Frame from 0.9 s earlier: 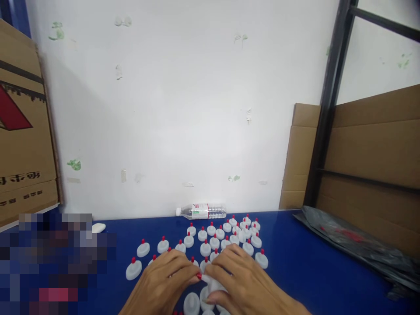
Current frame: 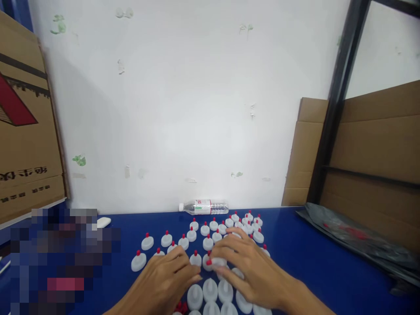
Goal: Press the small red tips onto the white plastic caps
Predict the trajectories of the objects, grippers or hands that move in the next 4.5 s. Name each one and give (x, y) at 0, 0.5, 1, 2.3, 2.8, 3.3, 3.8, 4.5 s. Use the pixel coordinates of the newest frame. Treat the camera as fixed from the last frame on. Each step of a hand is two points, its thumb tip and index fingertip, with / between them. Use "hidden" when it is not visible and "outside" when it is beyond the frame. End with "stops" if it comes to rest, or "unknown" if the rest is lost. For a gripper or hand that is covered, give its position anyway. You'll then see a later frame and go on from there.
white plastic cap: (219, 262) (247, 233) (240, 248) stops
white plastic cap: (237, 277) (237, 277) (237, 277) (234, 272) (226, 249) (225, 251) (215, 274) (211, 288)
small red tip: (209, 262) (240, 231) hidden hidden hidden hidden hidden hidden
left hand: (198, 272)/(197, 281) (184, 277)/(181, 294) (196, 289)/(184, 309) (182, 289)/(179, 301) (177, 285)/(179, 301) (184, 263)/(201, 264) (191, 275)/(205, 282) (192, 280)/(206, 285)
right hand: (219, 266)/(212, 261) (240, 234)/(240, 234) (237, 241)/(236, 240) (235, 286)/(230, 266) (229, 258)/(226, 245) (226, 260)/(216, 244) (214, 286)/(203, 264) (205, 311)/(202, 274)

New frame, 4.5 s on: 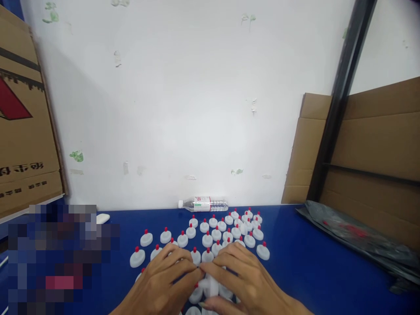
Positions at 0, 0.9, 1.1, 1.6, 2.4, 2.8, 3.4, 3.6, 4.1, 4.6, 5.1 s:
white plastic cap: (211, 285) (232, 235) (235, 235) hidden hidden hidden hidden hidden hidden hidden hidden
white plastic cap: (221, 268) (221, 268) (221, 268) (221, 268) (216, 262) (217, 272) (216, 280) (215, 276) (216, 258) (231, 252) (227, 267)
small red tip: hidden hidden hidden hidden hidden hidden (204, 276) (200, 271) (206, 263) (224, 253) (220, 261)
left hand: (191, 277)/(205, 281) (185, 275)/(184, 290) (183, 284)/(178, 300) (186, 273)/(190, 279) (194, 265)/(201, 270) (193, 274)/(206, 273) (199, 272)/(207, 276) (199, 271)/(205, 274) (197, 266)/(196, 272) (187, 299)/(182, 314) (181, 302)/(183, 310)
right hand: (204, 308)/(201, 271) (231, 240)/(225, 235) (233, 239)/(231, 237) (226, 264)/(222, 258) (220, 264)/(218, 263) (214, 283)/(209, 267) (208, 308)/(208, 263) (211, 295)/(206, 267) (220, 266)/(208, 257) (225, 256)/(225, 253) (221, 266)/(221, 264)

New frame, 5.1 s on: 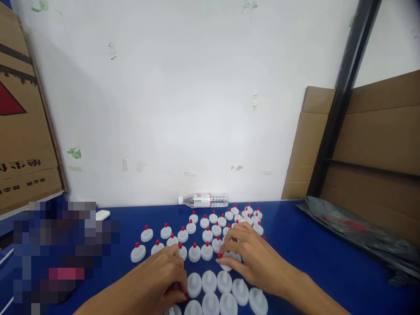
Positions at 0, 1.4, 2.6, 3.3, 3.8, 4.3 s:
white plastic cap: hidden (249, 277) (214, 275) (207, 271) (239, 226) (253, 267)
small red tip: hidden hidden (202, 268) (220, 243) (230, 229) (248, 255)
left hand: (181, 295)/(183, 304) (184, 255)/(196, 260) (196, 267)/(206, 269) (195, 260)/(194, 287) (187, 270)/(189, 283) (173, 301)/(176, 299)
right hand: (220, 261)/(221, 258) (256, 304)/(242, 274) (209, 293)/(203, 259) (212, 273)/(201, 262) (233, 230)/(230, 230) (249, 265)/(247, 261)

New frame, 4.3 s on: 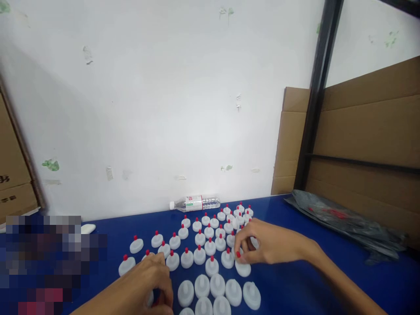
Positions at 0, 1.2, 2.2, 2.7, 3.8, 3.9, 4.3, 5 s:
white plastic cap: (251, 295) (239, 275) (207, 266) (207, 270) (201, 284) (199, 282) (233, 222) (231, 266)
left hand: (164, 313)/(168, 310) (170, 294)/(171, 298) (188, 281)/(200, 280) (188, 277)/(199, 279) (177, 296)/(197, 293) (176, 285)/(195, 283) (170, 274)/(172, 286) (171, 300)/(172, 302)
right hand: (239, 265)/(238, 261) (245, 302)/(237, 272) (208, 282)/(205, 261) (205, 289)/(197, 264) (197, 304)/(183, 285) (200, 293)/(187, 279) (232, 224)/(225, 225) (224, 267)/(229, 265)

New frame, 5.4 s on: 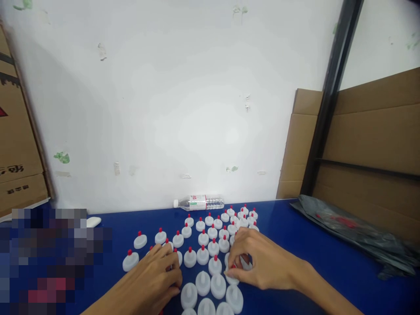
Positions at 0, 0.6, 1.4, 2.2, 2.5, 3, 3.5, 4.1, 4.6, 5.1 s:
white plastic cap: (189, 296) (189, 297) (201, 272) (211, 267) (227, 236) (235, 228) (233, 236) (239, 250) hidden hidden
small red tip: hidden hidden hidden (209, 287) (224, 249) (230, 231) hidden hidden hidden hidden
left hand: (176, 281)/(178, 292) (187, 283)/(192, 296) (188, 293)/(204, 293) (192, 296)/(208, 296) (165, 260)/(186, 268) (166, 279)/(161, 294) (164, 277)/(160, 292) (160, 275)/(159, 294) (164, 281)/(161, 297) (169, 273)/(176, 291)
right hand: (230, 276)/(232, 276) (227, 269)/(232, 274) outside/(196, 273) (211, 293)/(201, 258) (227, 250)/(220, 225) (229, 234)/(227, 224) (226, 232)/(224, 235) (229, 245)/(231, 256) (223, 246)/(224, 253) (224, 245)/(221, 247)

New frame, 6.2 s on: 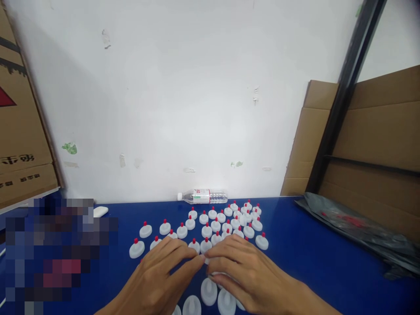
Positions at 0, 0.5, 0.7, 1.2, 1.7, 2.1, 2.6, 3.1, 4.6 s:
white plastic cap: (209, 261) (212, 251) (215, 261) (213, 262) (212, 249) (237, 227) (245, 234) hidden hidden
white plastic cap: (222, 277) (222, 277) (222, 277) (222, 277) (222, 277) (222, 277) (222, 277) (222, 277) (217, 265)
small red tip: hidden hidden hidden (198, 262) (203, 253) (231, 229) (235, 231) hidden hidden
left hand: (188, 265)/(206, 265) (187, 259)/(205, 258) (188, 261)/(205, 262) (193, 262)/(203, 265) (189, 256)/(196, 264) (173, 270)/(169, 285) (165, 269)/(160, 285) (171, 267)/(169, 281) (191, 271)/(210, 270)
right hand: (215, 279)/(207, 276) (221, 269)/(217, 263) (221, 276)/(217, 270) (217, 275)/(218, 276) (222, 258)/(207, 253) (231, 230)/(229, 225) (234, 236)/(234, 235) (226, 247)/(224, 247) (210, 288)/(214, 268)

